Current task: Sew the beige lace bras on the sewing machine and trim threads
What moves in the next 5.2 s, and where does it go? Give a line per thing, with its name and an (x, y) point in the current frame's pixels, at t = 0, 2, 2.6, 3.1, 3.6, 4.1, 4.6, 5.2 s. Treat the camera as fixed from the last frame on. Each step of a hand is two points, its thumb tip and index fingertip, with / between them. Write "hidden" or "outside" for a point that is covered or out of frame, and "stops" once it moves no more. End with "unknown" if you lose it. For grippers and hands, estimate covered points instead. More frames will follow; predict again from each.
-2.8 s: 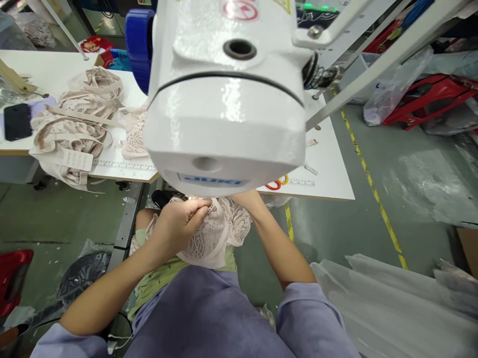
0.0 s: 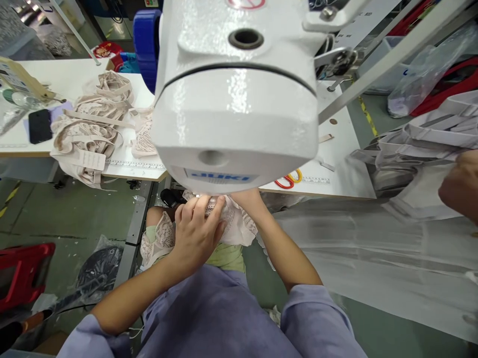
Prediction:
beige lace bra: (226, 221) (225, 237) (234, 254) (232, 255) (235, 254) (235, 252) (244, 251) (238, 245)
left hand: (221, 220)/(222, 199) (201, 223)/(197, 219) (207, 227)/(211, 224) (216, 228)/(220, 228) (218, 225)/(219, 225) (220, 224)/(219, 223) (226, 221)/(222, 220) (228, 221)/(218, 219)

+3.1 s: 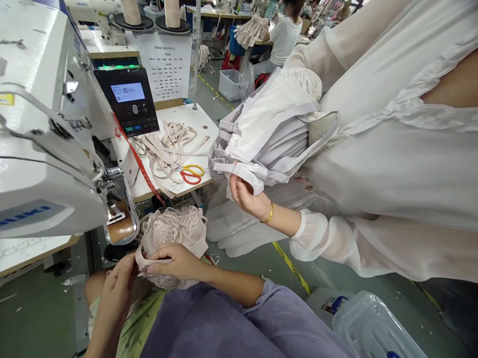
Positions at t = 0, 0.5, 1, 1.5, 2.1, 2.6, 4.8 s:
beige lace bra: (161, 268) (164, 265) (163, 264) (164, 258) (165, 256) (165, 257) (167, 262)
left hand: (133, 255)/(146, 253) (136, 251)/(146, 250) (137, 249)/(145, 249) (140, 244)/(147, 244) stops
right hand: (146, 272)/(144, 269) (149, 269)/(147, 266) (149, 264)/(146, 265) (172, 237)/(171, 239) (154, 258)/(148, 256) (152, 261)/(149, 256) (154, 265)/(150, 260)

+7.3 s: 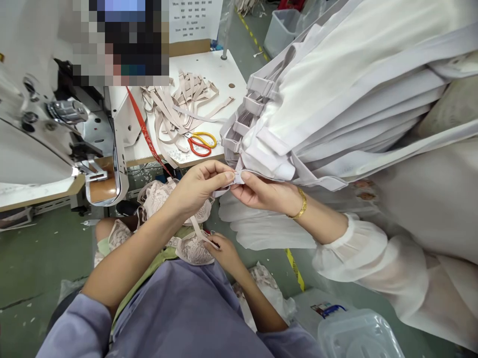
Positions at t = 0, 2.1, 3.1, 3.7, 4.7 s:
white and lavender bra with strap: (329, 85) (343, 77) (341, 76) (343, 75) (343, 69)
right hand: (244, 172)/(240, 178) (245, 187)/(262, 180) (248, 179)/(256, 176) (248, 177)/(254, 175) unknown

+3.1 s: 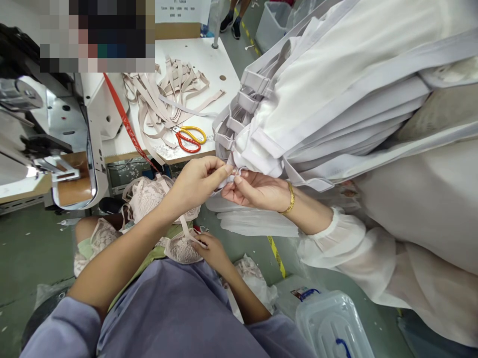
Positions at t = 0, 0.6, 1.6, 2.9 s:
white and lavender bra with strap: (329, 78) (332, 77) (337, 69) (336, 70)

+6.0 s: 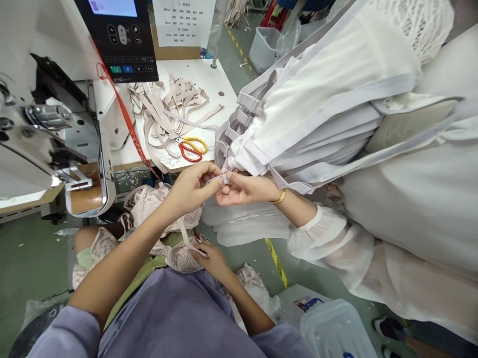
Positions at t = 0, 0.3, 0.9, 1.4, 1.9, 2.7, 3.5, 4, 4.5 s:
beige lace bra: (185, 258) (186, 259) (184, 251) (191, 248) stops
white and lavender bra with strap: (314, 92) (315, 92) (323, 88) (329, 71) (334, 75) (340, 76) (341, 72) (347, 68) (347, 67)
left hand: (226, 179)/(222, 180) (224, 180)/(223, 177) (224, 177)/(222, 176) (217, 168)/(212, 170) (226, 172)/(221, 178) (229, 174)/(226, 180) (233, 177)/(231, 180) (235, 178)/(233, 179) (237, 179)/(235, 180)
right hand: (228, 173)/(227, 176) (221, 186)/(218, 194) (201, 242)/(203, 233) (201, 214)/(198, 211) (228, 174)/(230, 172) (230, 175)/(232, 173) (235, 176)/(236, 172) stops

